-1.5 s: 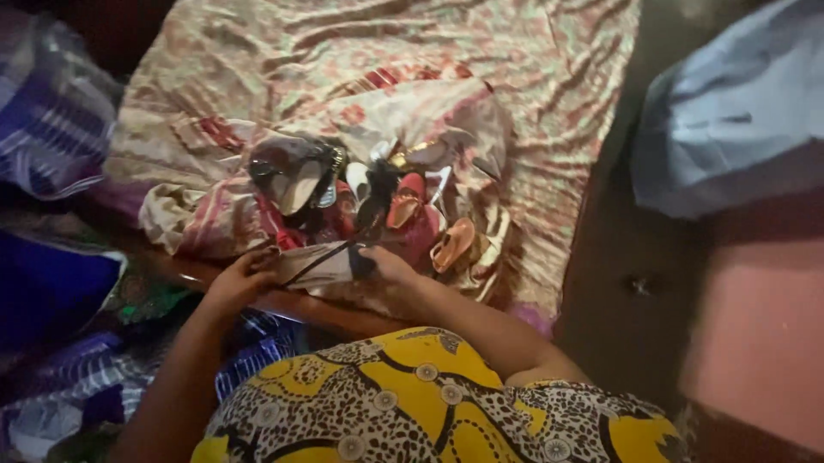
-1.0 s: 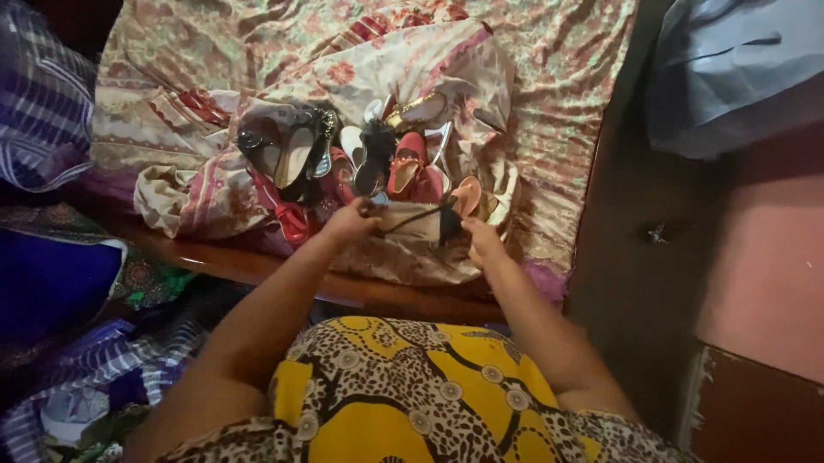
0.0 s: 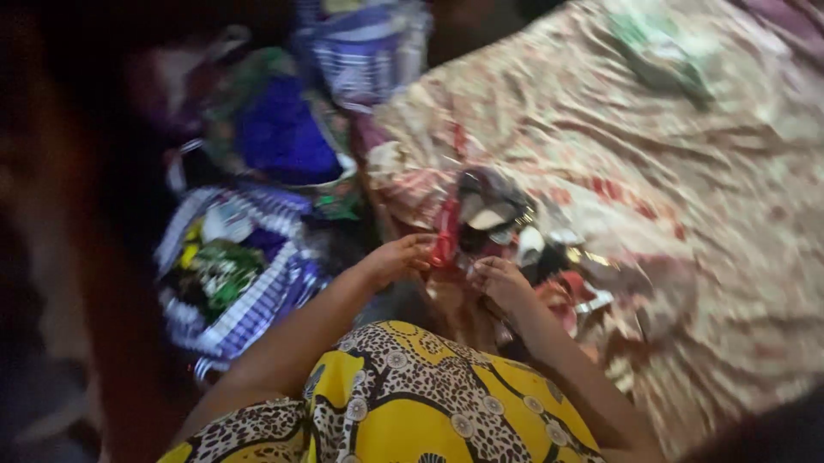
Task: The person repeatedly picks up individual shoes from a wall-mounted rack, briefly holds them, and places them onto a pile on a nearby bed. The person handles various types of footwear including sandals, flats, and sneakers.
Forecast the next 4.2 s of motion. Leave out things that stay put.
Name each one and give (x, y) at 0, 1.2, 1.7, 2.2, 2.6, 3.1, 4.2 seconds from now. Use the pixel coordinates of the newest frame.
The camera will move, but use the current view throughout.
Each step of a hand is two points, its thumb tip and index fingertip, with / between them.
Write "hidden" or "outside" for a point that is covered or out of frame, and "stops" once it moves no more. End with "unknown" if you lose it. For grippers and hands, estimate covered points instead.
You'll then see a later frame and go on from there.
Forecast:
pale pink strappy sandal: hidden outside outside outside outside outside (399, 292)
left hand: (427, 248)/(435, 239) outside outside outside outside outside (369, 336)/(372, 307)
right hand: (486, 263)/(478, 261) outside outside outside outside (191, 444)/(188, 440) (442, 264)/(428, 259)

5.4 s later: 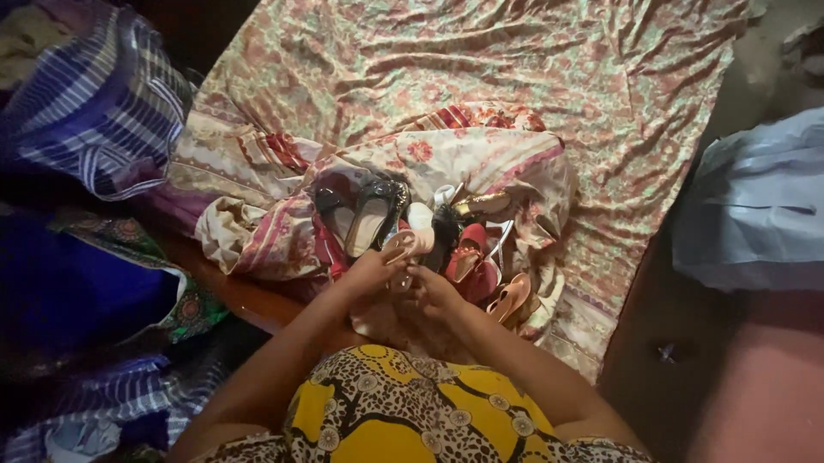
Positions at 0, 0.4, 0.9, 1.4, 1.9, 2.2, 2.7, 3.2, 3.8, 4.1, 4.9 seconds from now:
pale pink strappy sandal: (408, 239) (412, 208) (419, 200) stops
left hand: (405, 264)/(408, 248) (420, 238)/(416, 212) (435, 248)/(432, 227) (392, 280)/(398, 255) outside/(246, 429) outside outside outside outside outside outside
right hand: (408, 268)/(395, 268) (418, 239)/(414, 235) (439, 237)/(427, 237) (438, 262)/(413, 259) (305, 362)/(286, 371) outside outside outside outside outside outside

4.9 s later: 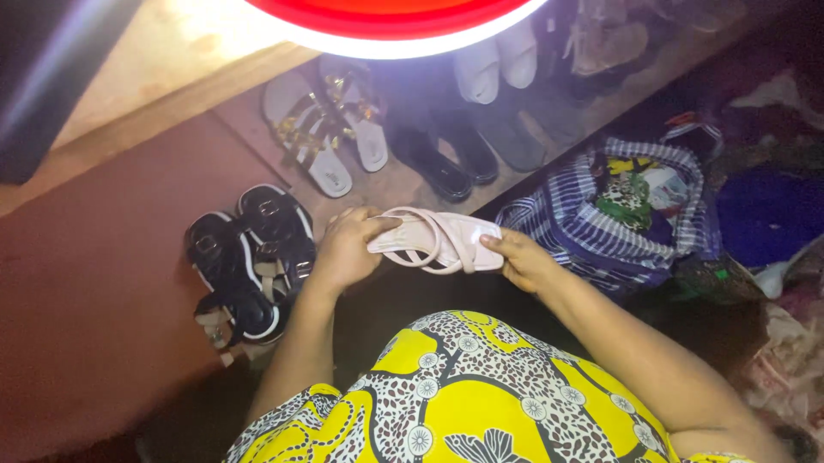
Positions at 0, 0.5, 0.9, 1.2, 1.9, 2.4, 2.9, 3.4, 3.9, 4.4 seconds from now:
pale pink strappy sandal: (435, 240) (517, 241) (620, 268) (711, 334) outside outside outside outside stops
left hand: (382, 245)/(397, 222) (484, 237)/(491, 198) (606, 255)/(615, 210) (728, 283)/(727, 271) outside/(823, 456) outside outside outside outside outside
right hand: (487, 236)/(473, 233) (589, 255)/(571, 249) (711, 309)/(685, 295) (814, 409)/(779, 377) outside outside outside outside outside outside

